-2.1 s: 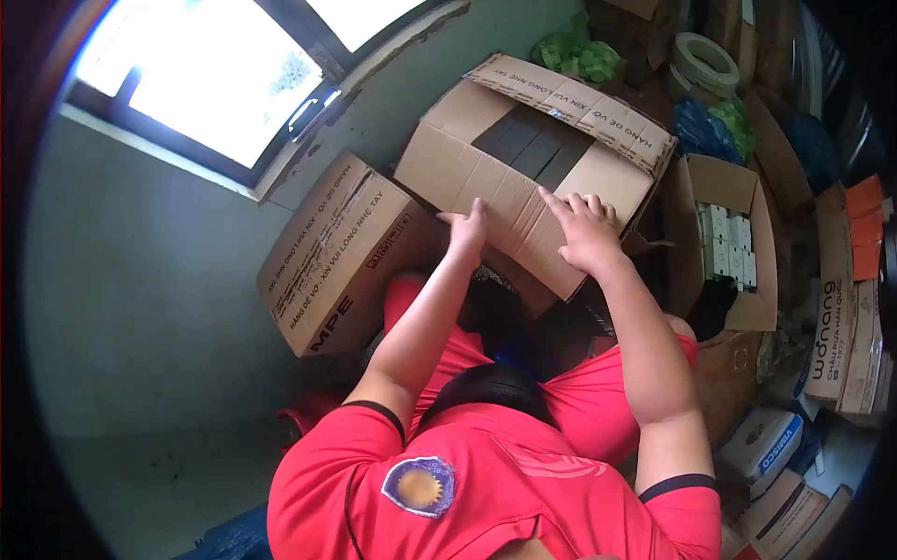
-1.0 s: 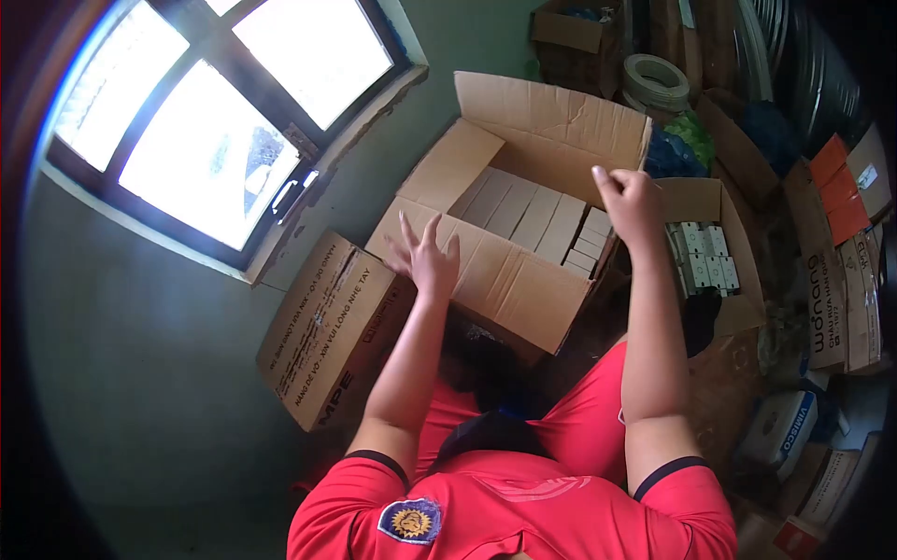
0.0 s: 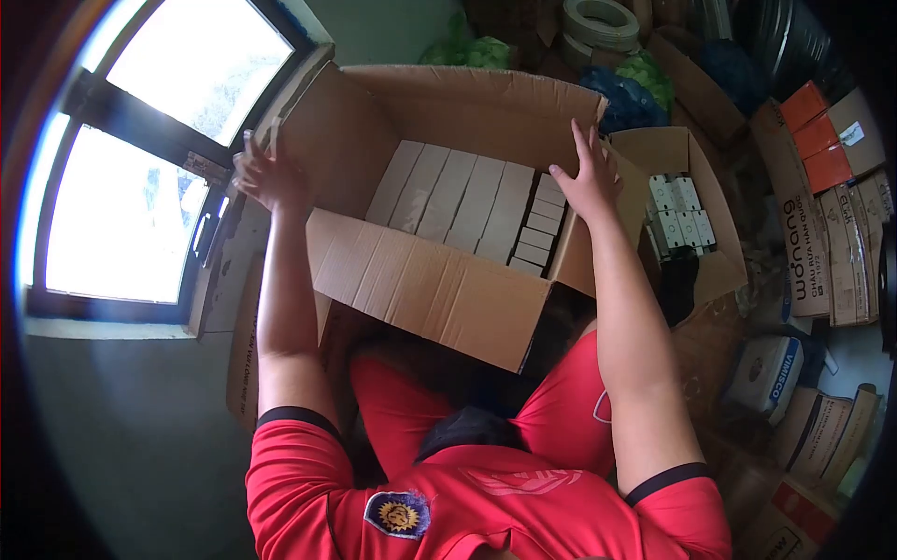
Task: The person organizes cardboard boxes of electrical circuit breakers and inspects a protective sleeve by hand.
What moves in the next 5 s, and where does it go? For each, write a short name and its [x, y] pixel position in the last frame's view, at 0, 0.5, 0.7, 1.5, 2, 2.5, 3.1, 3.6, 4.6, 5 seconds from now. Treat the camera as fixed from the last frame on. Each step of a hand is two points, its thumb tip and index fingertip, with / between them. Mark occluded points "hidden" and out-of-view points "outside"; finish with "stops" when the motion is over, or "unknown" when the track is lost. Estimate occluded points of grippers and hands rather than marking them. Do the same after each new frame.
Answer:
left hand: [284, 162]/[270, 124] [337, 182]/[331, 178] [337, 180]/[329, 179] [339, 199]/[342, 198] [343, 210]/[346, 208] [347, 213]/[351, 208] [373, 223]/[342, 209] [460, 231]/[409, 266] [458, 238]/[391, 254] [352, 184]/[311, 151]
right hand: [553, 169]/[575, 122] [563, 142]/[576, 113] [561, 136]/[574, 120] [566, 132]/[574, 131] [595, 140]/[593, 135] [594, 147]/[590, 136] [577, 152]/[610, 138] [570, 184]/[589, 171] [574, 172]/[592, 133] [551, 146]/[576, 126]

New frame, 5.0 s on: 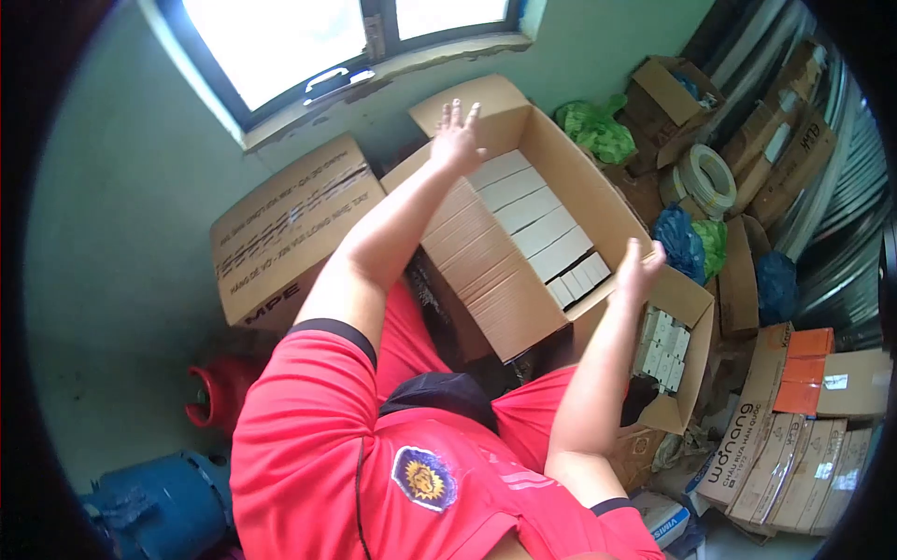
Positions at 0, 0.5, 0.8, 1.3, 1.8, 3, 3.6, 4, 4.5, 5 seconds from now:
black cloth: [641, 396] [641, 396] [641, 396] [641, 396] hidden [637, 391] [659, 315] [543, 341] [643, 305] [647, 303]
white plastic electrical box: [559, 293] [559, 293] hidden hidden hidden hidden [525, 254] [464, 274] [615, 258] [647, 266]
left hand: [481, 150]/[475, 104] [467, 134]/[461, 133] [469, 131]/[453, 130] [470, 133]/[453, 123] [565, 256]/[562, 249] [533, 321]/[531, 304] [489, 222]/[518, 236] [477, 242]/[494, 258] [255, 451]/[90, 264] unknown
right hand: [634, 239]/[656, 239] [610, 197]/[616, 198] [564, 182]/[564, 181] [605, 196]/[625, 182] [716, 305]/[712, 303] [646, 367]/[651, 366] [635, 361]/[631, 323] [486, 347]/[513, 275] [646, 279]/[659, 245] [690, 282]/[659, 255]

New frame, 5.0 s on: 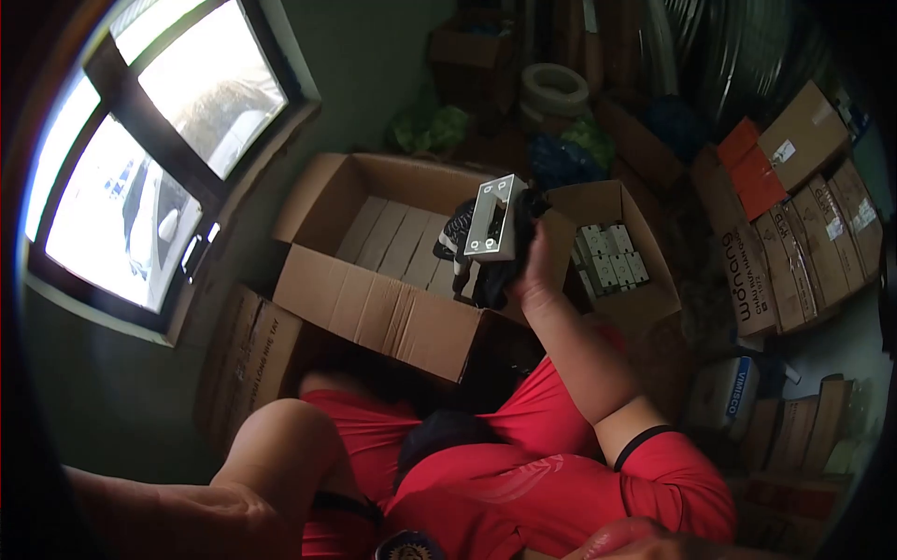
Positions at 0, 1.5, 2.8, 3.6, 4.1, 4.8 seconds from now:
black cloth: [502, 252] [501, 249] [504, 250] [496, 237] [497, 229] [480, 274]
white plastic electrical box: [495, 218] [492, 216] [498, 223] [457, 253] [453, 253] [433, 244]
right hand: [536, 202]/[492, 203] [531, 202]/[492, 199] [525, 209]/[485, 203] [483, 217]/[469, 210] [465, 239]/[455, 207] [462, 262]/[440, 220]

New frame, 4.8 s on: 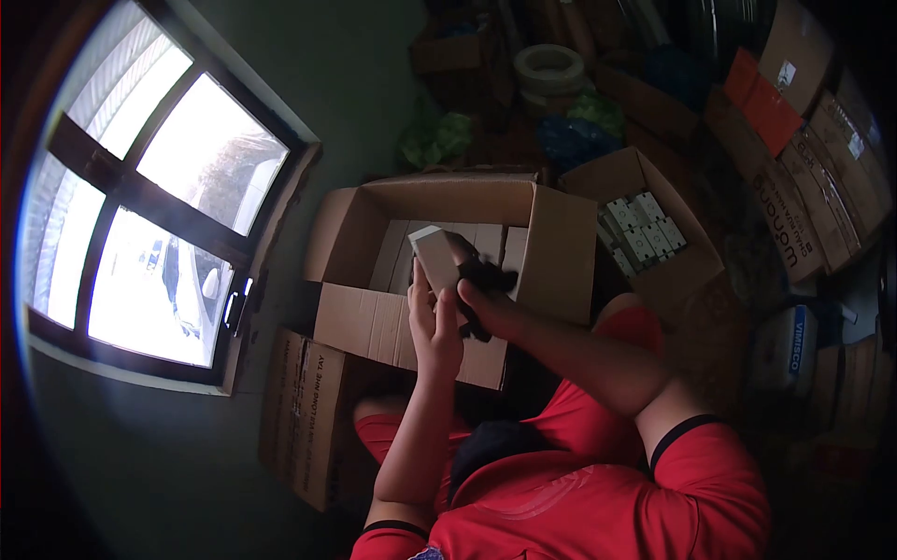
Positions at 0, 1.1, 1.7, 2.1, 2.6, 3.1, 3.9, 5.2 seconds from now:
black cloth: [481, 284] [454, 259] [472, 277] [443, 296] [497, 249] [494, 265] [476, 295] [480, 254]
white plastic electrical box: [436, 262] [401, 263] [418, 292] [334, 285] [418, 263] [444, 330] [428, 253] [456, 274]
left hand: [439, 288]/[427, 261] [383, 273]/[398, 249] [412, 286]/[424, 280] [302, 292]/[316, 264] [418, 293]/[429, 272] [445, 298]/[430, 272] [432, 268]/[407, 235] [434, 275]/[428, 259]
right hand: [461, 275]/[439, 237] [443, 300]/[426, 248] [447, 305]/[439, 248] [439, 325]/[410, 272] [476, 258]/[473, 222] [474, 278]/[464, 241] [450, 334]/[457, 231] [482, 230]/[459, 237]

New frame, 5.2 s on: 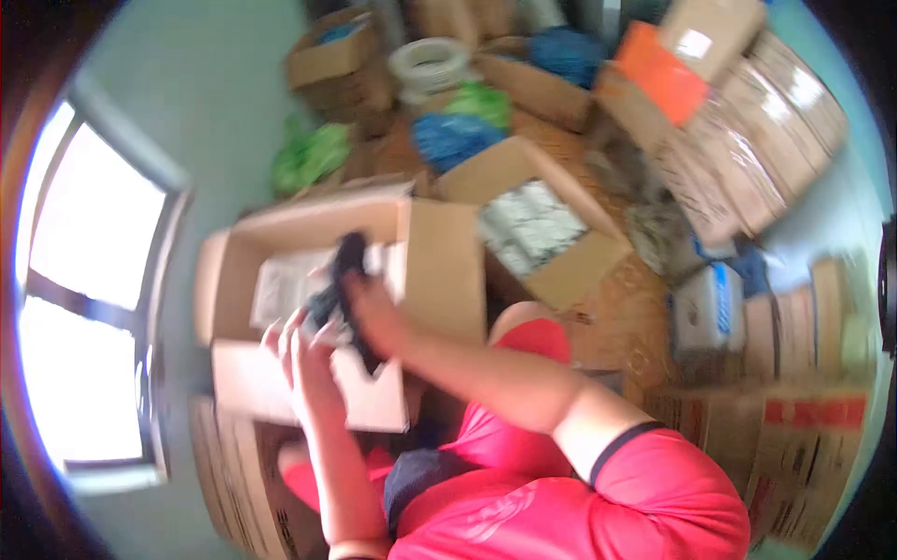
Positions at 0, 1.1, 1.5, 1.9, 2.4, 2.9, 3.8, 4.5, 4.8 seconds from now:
black cloth: [348, 297] [328, 381] [346, 344] [407, 315] [411, 342] [414, 352] [400, 363] [365, 303] [447, 184]
white plastic electrical box: [325, 325] [295, 348] [269, 390] [204, 519] [217, 532] stops
left hand: [302, 332]/[294, 313] [298, 373]/[297, 348] [267, 421]/[240, 388] [209, 516]/[200, 527] [221, 525]/[223, 543] [216, 522]/[217, 540] [211, 518]/[215, 539] [287, 381]/[289, 353] [377, 318]/[382, 306]
right hand: [344, 270]/[323, 280] [320, 385]/[292, 349] [330, 322]/[325, 298] [385, 280]/[381, 257] [410, 351]/[390, 302] [404, 347]/[403, 327] [388, 346]/[378, 327] [378, 260]/[338, 258] [466, 164]/[444, 150]

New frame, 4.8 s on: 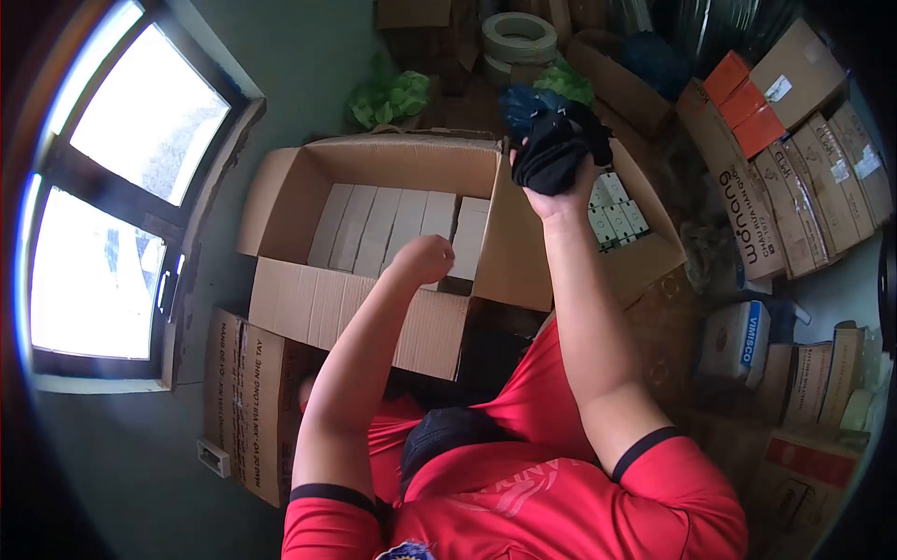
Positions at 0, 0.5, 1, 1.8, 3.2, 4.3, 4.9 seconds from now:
black cloth: [558, 148] [542, 125] [520, 131] [514, 124] [414, 201] [434, 214] [410, 290]
white plastic electrical box: hidden hidden hidden hidden [386, 246] [431, 285] hidden
left hand: [446, 265]/[451, 254] [453, 269]/[457, 258] [449, 297]/[452, 285] [451, 303]/[455, 282] [369, 234]/[347, 213] [410, 267]/[399, 238] [394, 317]/[395, 310]
right hand: [578, 135]/[563, 116] [566, 114]/[539, 96] [569, 110]/[528, 91] [560, 104]/[522, 89] [407, 181]/[398, 184] [437, 242]/[406, 182] [413, 305]/[386, 275]

